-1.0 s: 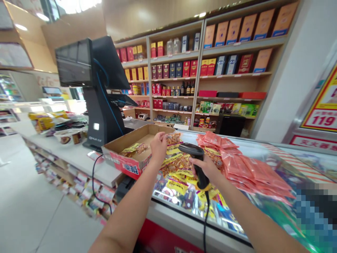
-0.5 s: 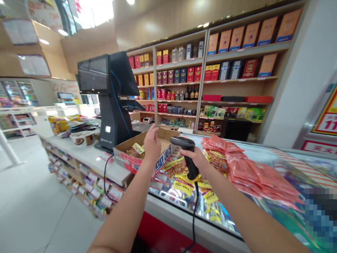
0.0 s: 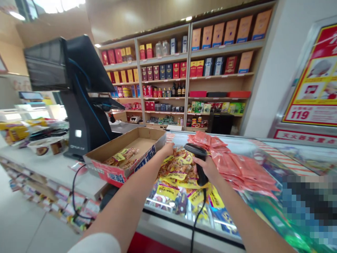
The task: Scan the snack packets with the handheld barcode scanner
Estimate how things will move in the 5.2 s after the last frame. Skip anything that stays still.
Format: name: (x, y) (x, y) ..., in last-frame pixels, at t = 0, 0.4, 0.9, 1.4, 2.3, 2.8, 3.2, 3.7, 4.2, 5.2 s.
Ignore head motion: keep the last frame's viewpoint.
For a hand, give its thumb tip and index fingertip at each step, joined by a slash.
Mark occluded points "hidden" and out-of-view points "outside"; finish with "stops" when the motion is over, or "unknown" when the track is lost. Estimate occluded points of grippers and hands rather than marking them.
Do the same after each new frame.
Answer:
black handheld barcode scanner: (200, 160) (198, 159) (199, 159) (198, 161) (194, 165) (170, 151) (181, 156) (197, 164) (200, 162) (194, 166)
yellow snack packet: hidden (177, 154) (170, 152) (174, 151) (174, 154) hidden hidden hidden hidden hidden
left hand: (172, 152)/(174, 146) (171, 159)/(174, 156) (175, 146)/(176, 149) (178, 153)/(177, 150) (176, 154)/(177, 152) (132, 133)/(126, 125) (159, 164)/(161, 161) (157, 173)/(160, 169) (178, 148)/(174, 144) (177, 152)/(176, 153)
right hand: (191, 158)/(193, 163) (189, 159)/(191, 163) (190, 158)/(191, 164) (189, 160)/(191, 164) (185, 164)/(187, 169) (160, 152)/(163, 156) (173, 156)/(174, 160) (188, 162)/(190, 167) (191, 160)/(192, 164) (184, 168)/(186, 170)

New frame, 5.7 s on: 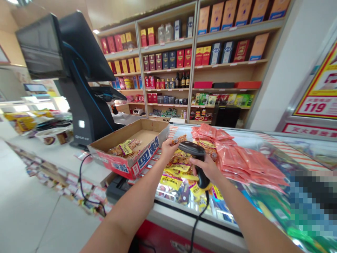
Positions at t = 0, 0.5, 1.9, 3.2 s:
black handheld barcode scanner: (198, 159) (170, 141) (204, 153) (200, 158)
yellow snack packet: (179, 140) (133, 122) hidden hidden
yellow snack packet: hidden hidden (180, 151) (166, 144)
left hand: (180, 143)/(180, 143) (133, 125)/(135, 122) unknown
right hand: (189, 160)/(190, 163) (159, 140)/(162, 146) (195, 152)/(196, 155) (193, 157)/(192, 160)

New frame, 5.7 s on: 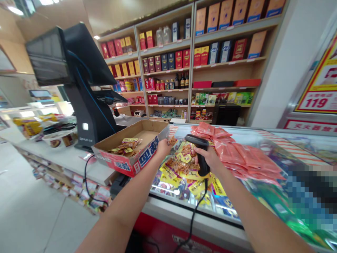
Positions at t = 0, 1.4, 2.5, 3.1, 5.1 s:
black handheld barcode scanner: (201, 150) (195, 156) (183, 143) (203, 152) (176, 139)
yellow snack packet: hidden hidden hidden (179, 145) (108, 148)
left hand: (172, 146)/(171, 145) (176, 147)/(172, 150) (176, 163)/(173, 152) (180, 147)/(178, 139) (143, 129)/(142, 126)
right hand: (193, 148)/(194, 150) (186, 157)/(188, 161) (174, 142)/(176, 146) (194, 149)/(196, 154) (167, 138)/(170, 142)

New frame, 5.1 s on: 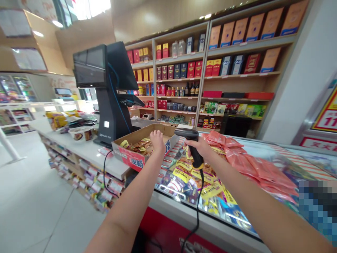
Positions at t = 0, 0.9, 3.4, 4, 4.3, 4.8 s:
black handheld barcode scanner: (192, 143) (215, 157) (176, 140) (213, 152) (211, 155) (209, 157)
yellow snack packet: hidden hidden hidden (194, 153) (190, 150) (189, 146)
right hand: (184, 141)/(186, 145) (206, 155)/(207, 160) (169, 138)/(170, 141) (206, 149)/(207, 153) (203, 152)/(204, 156) (201, 154)/(202, 159)

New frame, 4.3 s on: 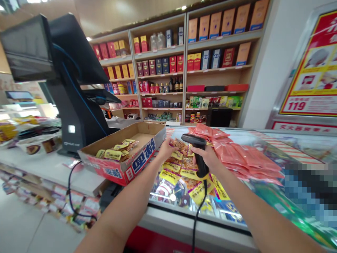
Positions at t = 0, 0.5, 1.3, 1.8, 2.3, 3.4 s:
black handheld barcode scanner: (199, 150) (196, 153) (175, 139) (178, 143) (196, 151) (193, 158)
yellow snack packet: (177, 148) (176, 143) (151, 126) hidden hidden hidden
left hand: (179, 150)/(175, 144) (178, 146)/(173, 143) (153, 128)/(144, 122) (158, 140)/(158, 130) unknown
right hand: (190, 148)/(191, 153) (188, 151)/(190, 156) (166, 137)/(168, 142) (169, 141)/(170, 145) (188, 149)/(190, 153) (185, 157)/(186, 162)

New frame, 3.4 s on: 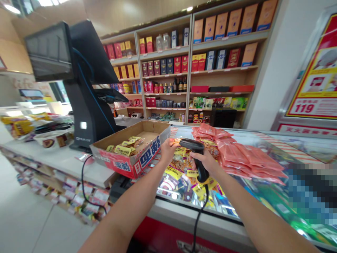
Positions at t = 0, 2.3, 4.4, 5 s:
black handheld barcode scanner: (197, 155) (202, 151) (166, 139) (212, 145)
right hand: (189, 154)/(191, 159) (195, 149)/(196, 154) (157, 137)/(159, 141) (204, 143)/(204, 146)

